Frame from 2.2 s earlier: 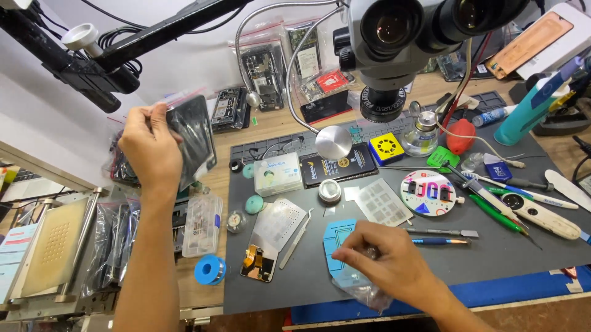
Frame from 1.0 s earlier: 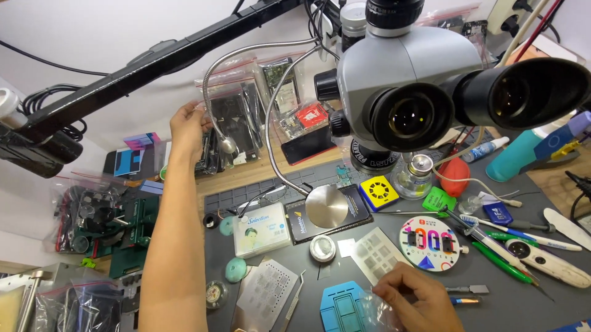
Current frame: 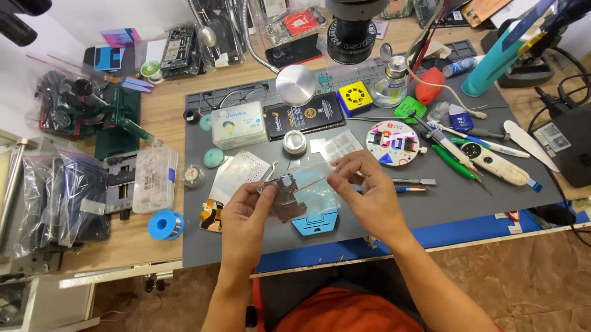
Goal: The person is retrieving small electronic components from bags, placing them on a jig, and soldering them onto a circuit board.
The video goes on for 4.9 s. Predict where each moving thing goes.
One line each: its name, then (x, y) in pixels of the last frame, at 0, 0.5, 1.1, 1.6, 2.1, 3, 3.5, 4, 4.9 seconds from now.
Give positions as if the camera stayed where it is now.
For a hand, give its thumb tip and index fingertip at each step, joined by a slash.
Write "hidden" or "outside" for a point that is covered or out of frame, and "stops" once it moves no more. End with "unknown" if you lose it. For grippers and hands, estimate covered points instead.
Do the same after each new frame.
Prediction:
clear zip bag with small dark phone part: (297, 195) (310, 182) (286, 175) (301, 172) (295, 165) (271, 174) (275, 178) (288, 189) (287, 189)
left hand: (272, 189)/(274, 189) (283, 186)/(283, 189) (251, 182)/(278, 168) (262, 194)/(254, 176) (237, 189)/(247, 180) (218, 192)/(222, 189) (228, 189)/(232, 185) (246, 192)/(249, 188) (246, 194)/(247, 188)
right hand: (333, 175)/(340, 179) (344, 167)/(340, 175) (324, 166)/(320, 160) (351, 144)/(351, 157) (339, 147)/(349, 146) (320, 169)/(317, 180) (308, 201)/(286, 177) (319, 213)/(297, 186) (315, 213)/(292, 187)

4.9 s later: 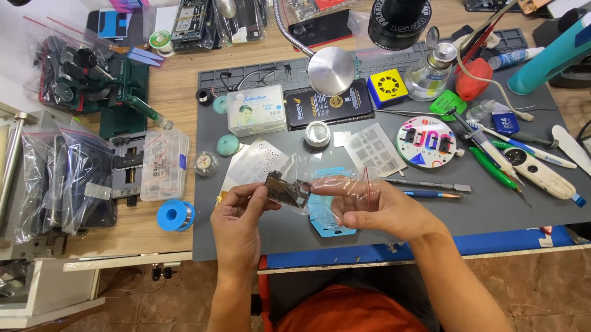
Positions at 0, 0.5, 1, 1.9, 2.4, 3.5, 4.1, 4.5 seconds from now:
clear zip bag with small dark phone part: (309, 189) (311, 177) (304, 178) (298, 178) (298, 180) (281, 174) (289, 174) (291, 174)
left hand: (263, 191)/(264, 183) (250, 189)/(258, 180) (238, 193)/(232, 179) (243, 187)/(248, 183) (243, 183)/(247, 181) (258, 184)/(270, 181) (264, 184)/(279, 176) (265, 184)/(280, 175)
right hand: (344, 221)/(316, 188) (350, 206)/(323, 172) (346, 198)/(319, 176) (339, 181)/(316, 177) (338, 179)/(314, 176) (362, 187)/(338, 183) (335, 197)/(323, 192) (328, 208)/(319, 204)

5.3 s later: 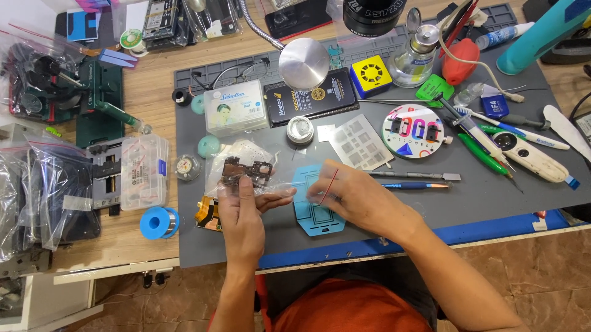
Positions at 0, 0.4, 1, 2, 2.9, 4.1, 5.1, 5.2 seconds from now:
clear zip bag with small dark phone part: (268, 172) (268, 173) (223, 171) (253, 170) (244, 172) (268, 201) (161, 39) (188, 41)
left hand: (245, 180)/(261, 170) (246, 179)/(273, 174) (205, 188)/(220, 189) (235, 180)/(262, 184) (223, 198)/(231, 176) (227, 204)/(245, 198) (151, 38)/(154, 36) (173, 35)/(168, 31)
right hand: (317, 197)/(311, 196) (313, 189)/(316, 191) (327, 177)/(320, 175) (320, 198)/(303, 198) (316, 194)/(310, 163) (297, 232)/(288, 194) (334, 191)/(330, 185) (347, 188)/(341, 179)

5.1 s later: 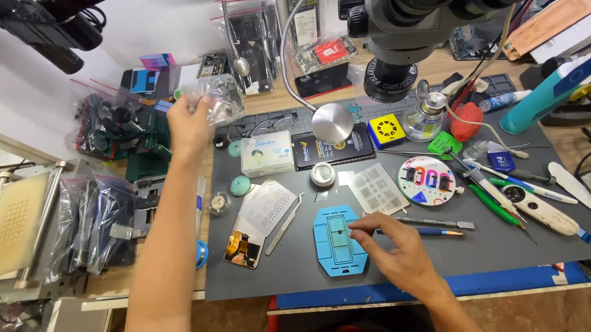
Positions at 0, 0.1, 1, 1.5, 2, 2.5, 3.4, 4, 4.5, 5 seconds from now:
clear zip bag with small dark phone part: (214, 100) (232, 99) (246, 115) stops
left hand: (207, 99)/(208, 96) (221, 95)/(217, 92) (285, 223)/(286, 214) (319, 244)/(318, 232) (315, 245)/(315, 233) (321, 246)/(320, 233) (339, 240)/(341, 230) (320, 231)/(328, 224) (316, 229)/(318, 219) (319, 231)/(323, 220)
right hand: (356, 234)/(352, 229) (368, 232)/(363, 224) (344, 235)/(349, 233) (363, 239)/(363, 235) (478, 212)/(474, 225) (465, 213)/(464, 226) (461, 212)/(455, 220) (503, 203)/(483, 203) (509, 207)/(502, 202) (480, 218)/(477, 219)

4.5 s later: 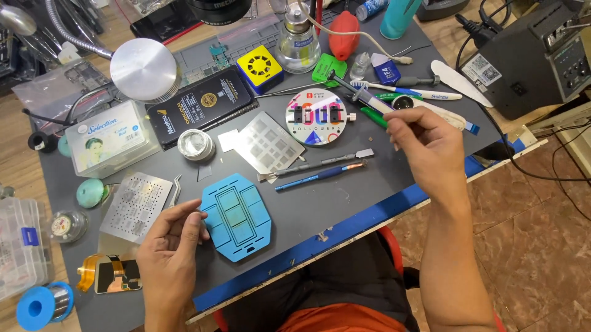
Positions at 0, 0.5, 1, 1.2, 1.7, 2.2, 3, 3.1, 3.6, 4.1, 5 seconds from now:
tiny black chip: hidden hidden hidden hidden hidden (229, 228) (230, 228) (232, 227) (232, 226) (231, 221) (226, 214)
left hand: (196, 215)/(199, 201) (197, 217)/(202, 202) (198, 220)/(205, 204) (199, 220)/(205, 203) (191, 222)/(197, 208) (195, 220)/(201, 207) (228, 235)/(226, 223) (232, 235)/(225, 227) (230, 231)/(225, 233) (230, 227)/(225, 223) (226, 227)/(223, 214)
right hand: (394, 121)/(389, 118) (374, 142)/(373, 143) (375, 140)/(376, 143) (372, 143)/(376, 148) (225, 230)/(231, 227) (264, 204)/(267, 200) (292, 185)/(282, 179) (300, 184)/(290, 176) (334, 162)/(327, 157) (466, 83)/(465, 74) (422, 95)/(418, 91)

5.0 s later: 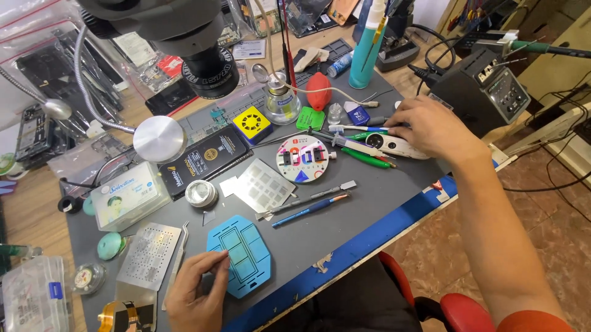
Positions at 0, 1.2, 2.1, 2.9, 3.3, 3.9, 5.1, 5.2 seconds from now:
tiny black chip: (228, 252) (241, 260) (244, 258) (228, 263) (242, 262) (236, 267) (229, 261) (232, 259)
white and blue toothbrush: (371, 129) (304, 99) (305, 102) (290, 254) (292, 254) (296, 259) (280, 289) (281, 283)
left hand: (228, 264)/(225, 252) (240, 268)/(235, 257) (240, 264)/(240, 249) (225, 271)/(225, 259) (239, 270)/(238, 260) (232, 271)/(231, 273) (226, 268)/(231, 268) (228, 268)/(234, 268)
right hand: (391, 130)/(388, 127) (314, 115)/(310, 102) (318, 115)/(311, 102) (306, 263)/(291, 247) (308, 265)/(294, 248) (312, 271)/(299, 252) (288, 305)/(282, 284) (288, 301)/(282, 280)

